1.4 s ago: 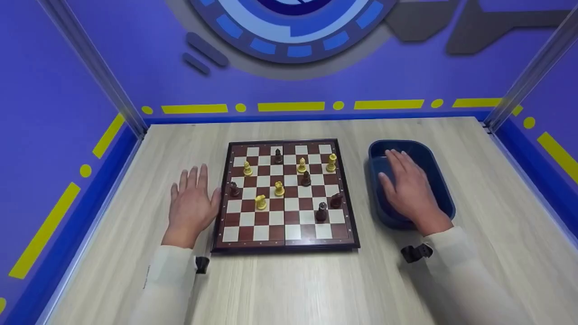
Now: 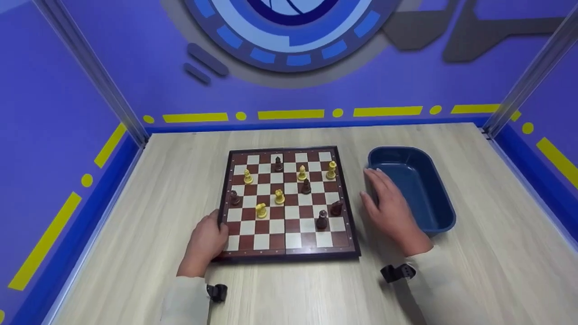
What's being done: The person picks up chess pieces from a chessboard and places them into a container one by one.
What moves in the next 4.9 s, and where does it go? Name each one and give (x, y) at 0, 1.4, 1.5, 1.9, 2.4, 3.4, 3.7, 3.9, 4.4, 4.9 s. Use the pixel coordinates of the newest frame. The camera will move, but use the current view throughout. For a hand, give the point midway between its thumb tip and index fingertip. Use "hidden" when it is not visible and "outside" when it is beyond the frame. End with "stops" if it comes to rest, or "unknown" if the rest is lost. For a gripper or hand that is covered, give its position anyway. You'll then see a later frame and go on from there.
small dark brown chess piece: (337, 208) (337, 208) (337, 208) (337, 208) (336, 209) (336, 208) (337, 206) (339, 202) (348, 194) (359, 189)
right hand: (365, 185) (343, 199) (341, 201) (339, 205) (339, 208) (340, 204) (341, 202) (343, 201) (351, 195) (362, 189)

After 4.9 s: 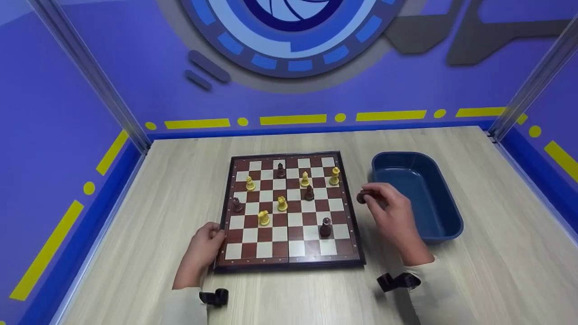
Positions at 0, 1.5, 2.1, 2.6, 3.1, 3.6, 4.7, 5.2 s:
small dark brown chess piece: (363, 196) (397, 192) (398, 194) (403, 228) stops
right hand: (367, 195) (400, 188) (401, 190) (405, 190) (398, 191) (387, 191) (350, 209) (336, 219)

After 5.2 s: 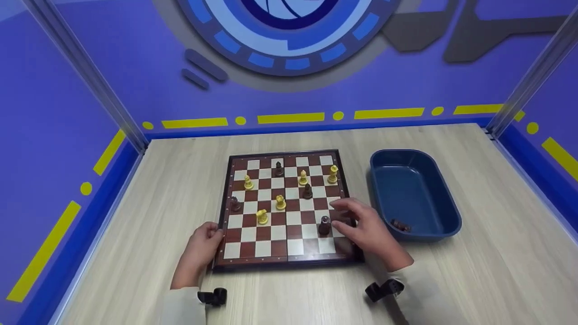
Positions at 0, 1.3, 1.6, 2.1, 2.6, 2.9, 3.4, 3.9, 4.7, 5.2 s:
tall dark brown chess piece: (324, 226) (324, 225) (324, 225) (325, 223) (330, 220) (337, 214) (348, 206) (365, 197) (395, 185) (399, 187)
right hand: (335, 217) (326, 223) (326, 224) (327, 220) (333, 217) (339, 212) (350, 204) (369, 194) (399, 182) (403, 183)

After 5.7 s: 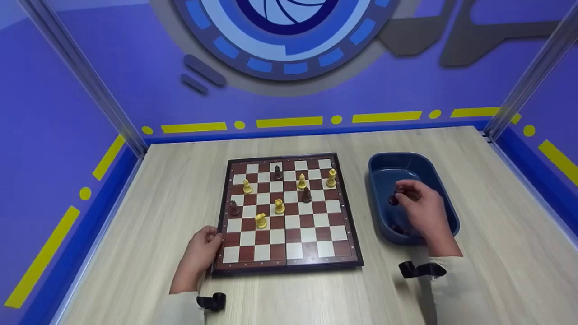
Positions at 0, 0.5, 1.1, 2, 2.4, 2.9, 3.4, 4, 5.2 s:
tall dark brown chess piece: (396, 196) (413, 217) stops
right hand: (398, 192) (402, 189) (392, 189) (351, 186) (335, 184) (321, 184) (310, 192) (309, 198) (317, 189)

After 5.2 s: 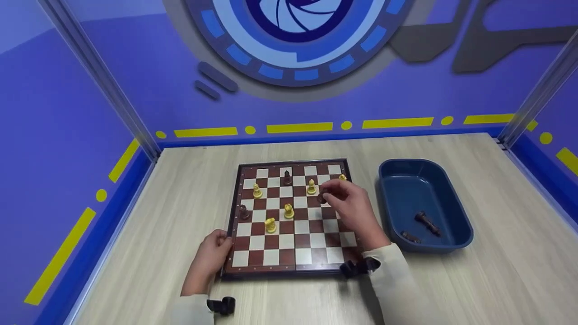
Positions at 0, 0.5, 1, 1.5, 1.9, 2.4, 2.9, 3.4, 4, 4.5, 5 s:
small dark brown chess piece: (323, 197) (338, 187) (362, 179) (385, 176) (396, 177) (403, 187) (401, 222) (401, 222) hidden hidden hidden
right hand: (326, 194) (343, 184) (368, 175) (391, 171) (401, 173) (406, 179) (403, 180) (396, 178) (383, 178) (365, 179) (348, 179)

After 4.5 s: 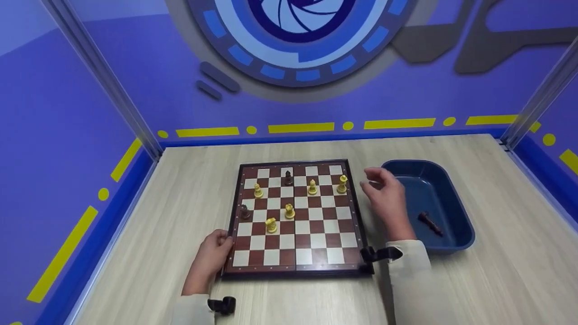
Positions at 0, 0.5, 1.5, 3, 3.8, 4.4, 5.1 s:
tall yellow chess piece: (342, 184) (342, 184) (342, 184) (355, 184) (366, 183) (378, 181) (395, 183)
right hand: (366, 179) (349, 179) (344, 183) (356, 184) (368, 181) (379, 179) (397, 181)

